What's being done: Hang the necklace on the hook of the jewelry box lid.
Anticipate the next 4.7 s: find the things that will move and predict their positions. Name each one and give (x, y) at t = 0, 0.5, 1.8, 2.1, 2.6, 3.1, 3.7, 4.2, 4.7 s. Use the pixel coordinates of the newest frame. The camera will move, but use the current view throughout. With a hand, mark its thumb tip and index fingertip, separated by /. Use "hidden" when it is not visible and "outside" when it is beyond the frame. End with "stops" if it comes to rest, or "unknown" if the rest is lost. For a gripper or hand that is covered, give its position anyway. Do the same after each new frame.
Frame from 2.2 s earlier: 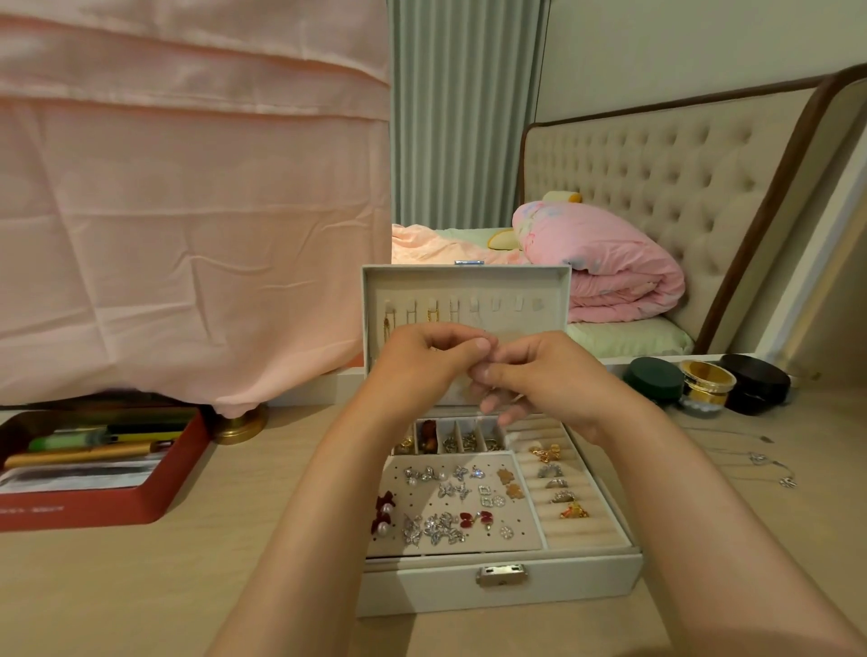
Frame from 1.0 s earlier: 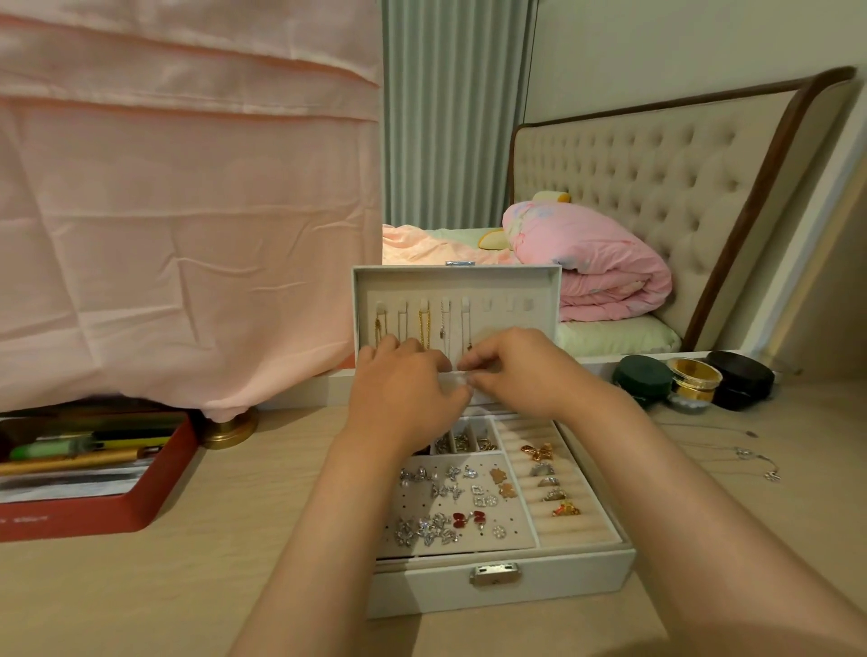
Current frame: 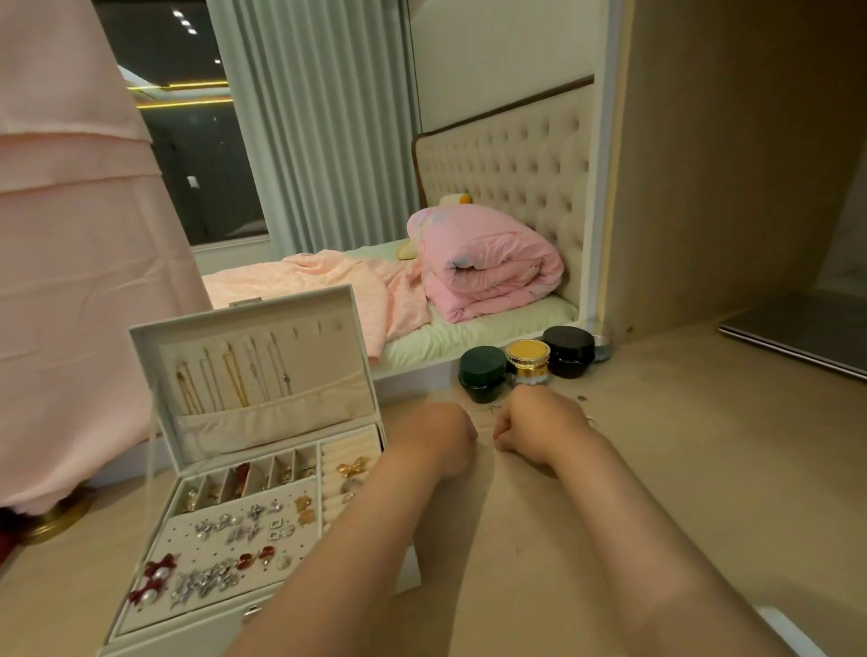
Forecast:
thin silver pendant necklace: (486, 442) (480, 436) (119, 416) (150, 422) (209, 437) (214, 454) (190, 429) (181, 414) (188, 424)
left hand: (468, 443)/(475, 436) (462, 432)/(458, 445) (208, 363)/(224, 360) (209, 377)/(228, 375) (250, 432)/(270, 410) (257, 443)/(261, 449) (240, 396)/(258, 407) (228, 375)/(244, 409) (247, 374)/(281, 410)
right hand: (501, 440)/(496, 439) (484, 425)/(499, 445) (214, 411)/(204, 424) (236, 415)/(231, 428) (262, 404)/(261, 418) (268, 428)/(285, 448) (258, 415)/(253, 432) (261, 408)/(255, 417) (265, 400)/(257, 408)

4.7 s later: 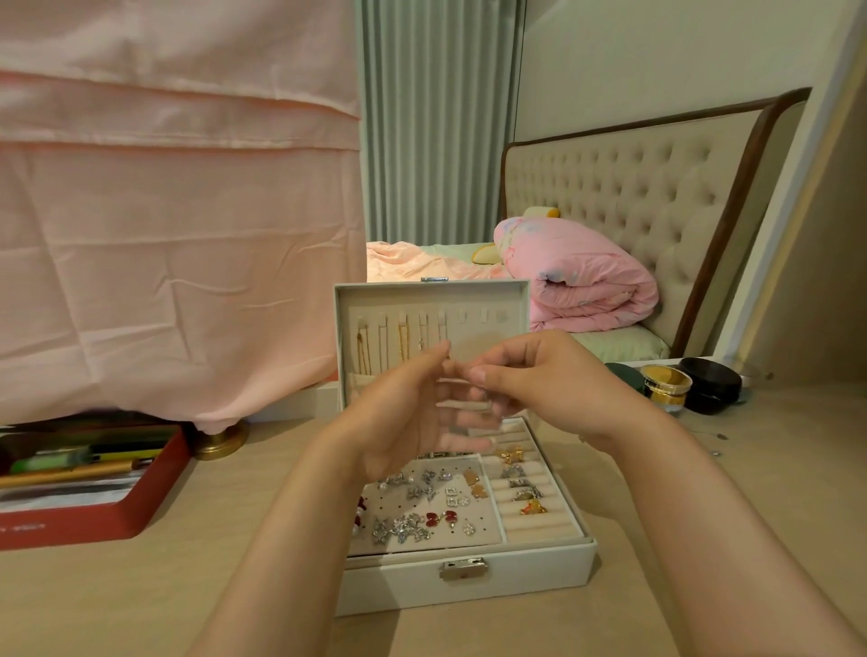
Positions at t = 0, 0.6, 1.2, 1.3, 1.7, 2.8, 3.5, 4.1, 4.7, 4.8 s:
thin silver pendant necklace: (458, 382) (474, 390) (465, 367) (471, 368) (465, 329) (466, 365) (477, 370) (467, 373) (461, 347) (461, 345)
left hand: (461, 347)/(485, 386) (478, 380)/(470, 344) (439, 336)/(449, 328) (449, 360)/(454, 359) (439, 330)/(432, 353) (467, 349)/(477, 362) (472, 369)/(488, 394) (467, 360)/(475, 357) (443, 384)/(446, 368) (443, 382)/(445, 373)
right hand: (474, 374)/(466, 380) (479, 377)/(456, 374) (500, 339)/(505, 366) (497, 338)/(495, 363) (488, 316)/(487, 330) (458, 393)/(438, 380) (484, 347)/(467, 355) (457, 390)/(446, 394) (471, 337)/(467, 340) (467, 336)/(461, 337)

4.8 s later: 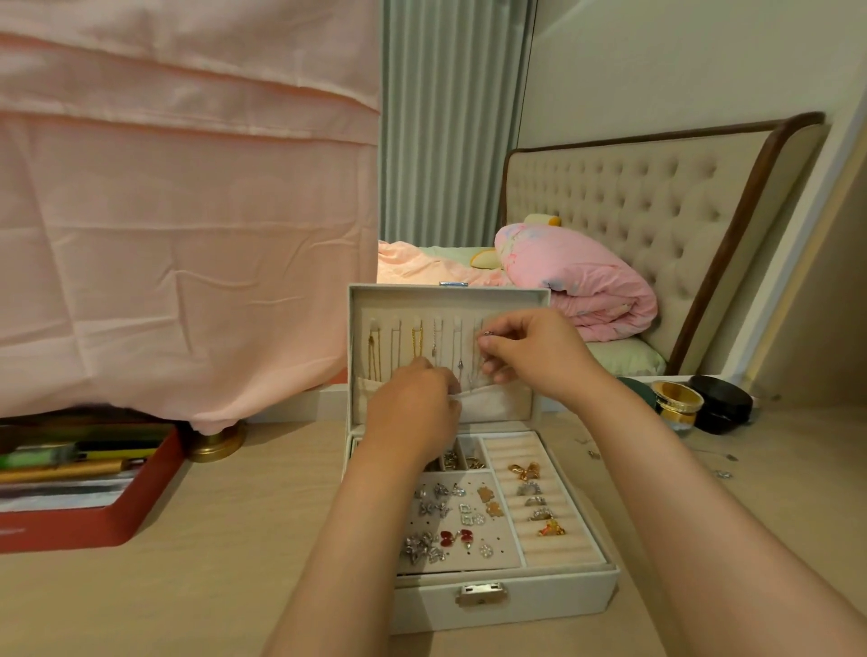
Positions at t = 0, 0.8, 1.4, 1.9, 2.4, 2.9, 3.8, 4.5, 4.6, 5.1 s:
thin silver pendant necklace: (715, 473) (715, 473) (715, 473) (710, 473) (744, 453) (734, 419) (465, 441) (495, 432) (496, 431) (531, 412)
left hand: (457, 391)/(459, 381) (492, 380)/(482, 356) (632, 441)/(624, 440) (606, 470)/(601, 463) (620, 423)/(621, 442) (563, 382)/(567, 396) (452, 397)/(447, 417) (455, 370)/(457, 390) (463, 369)/(471, 392) (465, 373)/(462, 394)
right hand: (484, 344)/(479, 345) (526, 373)/(516, 364) (648, 460)/(627, 445) (652, 469)/(652, 469) (645, 430)/(641, 451) (595, 404)/(572, 402) (465, 402)/(449, 419) (493, 407)/(485, 430) (483, 413)/(463, 409) (491, 392)/(476, 406)

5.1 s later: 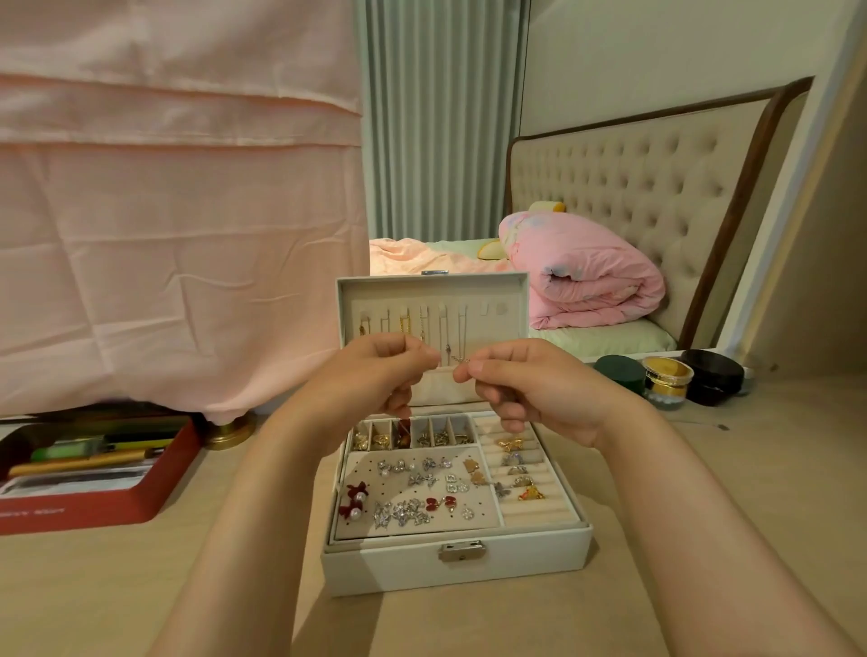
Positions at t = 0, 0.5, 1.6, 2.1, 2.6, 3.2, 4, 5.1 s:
thin silver pendant necklace: (450, 367) (480, 314) (481, 300) (502, 340) (489, 313) (484, 306) (477, 352) (475, 345)
left hand: (440, 352)/(437, 372) (459, 310)/(451, 334) (455, 297)/(457, 325) (486, 297)/(489, 319) (485, 301)/(477, 314) (467, 303)/(457, 329) (470, 337)/(483, 336) (463, 334)/(473, 335)
right hand: (467, 369)/(453, 383) (502, 300)/(497, 315) (502, 288)/(506, 301) (513, 349)/(515, 362) (496, 315)/(490, 322) (501, 296)/(498, 300) (478, 374)/(464, 375) (485, 348)/(478, 354)

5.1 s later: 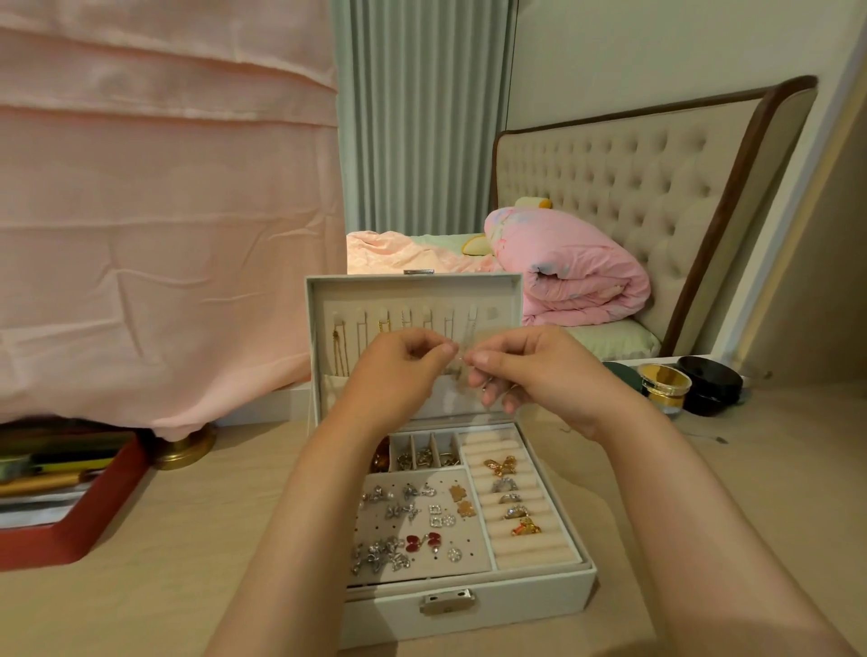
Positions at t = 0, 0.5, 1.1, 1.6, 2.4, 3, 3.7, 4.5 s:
thin silver pendant necklace: (463, 355) (462, 342) (472, 335) stops
thin silver pendant necklace: (703, 436) (703, 436) (703, 436) (703, 436) (703, 436) (836, 474) outside (735, 407)
left hand: (450, 343)/(461, 344) (446, 374)/(455, 365) (460, 380)/(455, 367) (563, 389)/(565, 387) (572, 450)/(566, 448) (578, 466)/(570, 453) (600, 425)/(603, 435) (525, 372)/(533, 392)
right hand: (474, 359)/(466, 366) (475, 310)/(468, 318) (476, 365)/(466, 359) (604, 406)/(589, 405) (651, 443)/(629, 428) (627, 462)/(626, 462) (632, 455)/(615, 439) (548, 380)/(536, 397)

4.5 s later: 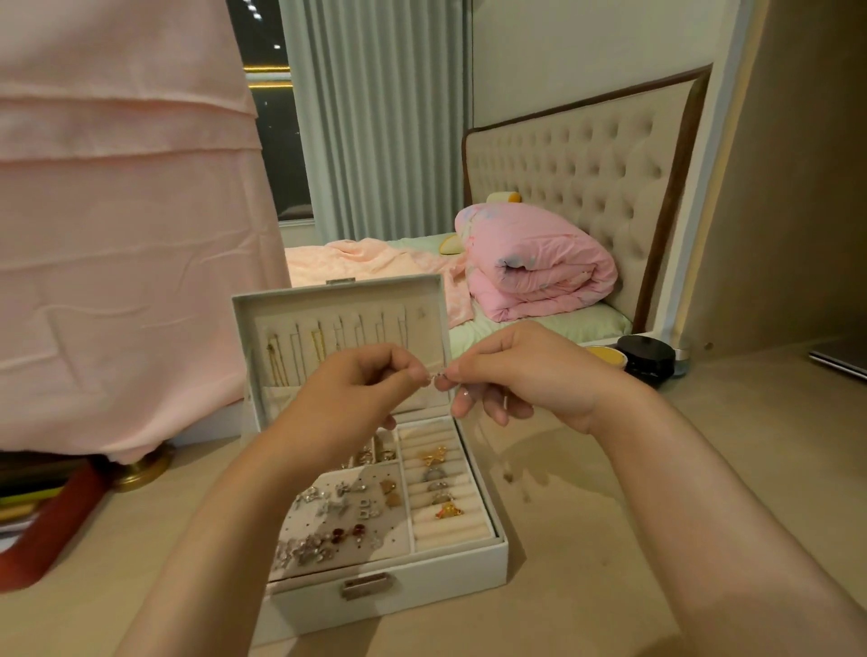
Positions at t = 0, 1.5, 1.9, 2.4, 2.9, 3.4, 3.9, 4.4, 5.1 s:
thin silver pendant necklace: (439, 382) (252, 403) (242, 377) (246, 398) (370, 305) (379, 307) (376, 363) (361, 384) (379, 344)
left hand: (424, 366)/(432, 384) (332, 378)/(334, 403) (295, 334)/(301, 352) (341, 351)/(354, 372) (390, 308)/(382, 332) (392, 316)/(391, 340) (413, 354)/(413, 371) (413, 340)/(426, 350) (406, 370)/(415, 362)
right hand: (448, 372)/(440, 389) (394, 373)/(389, 398) (402, 370)/(411, 397) (373, 387)/(357, 401) (428, 300)/(432, 309) (433, 303)/(435, 311) (422, 375)/(427, 394) (418, 419)/(410, 441) (429, 326)/(434, 333)

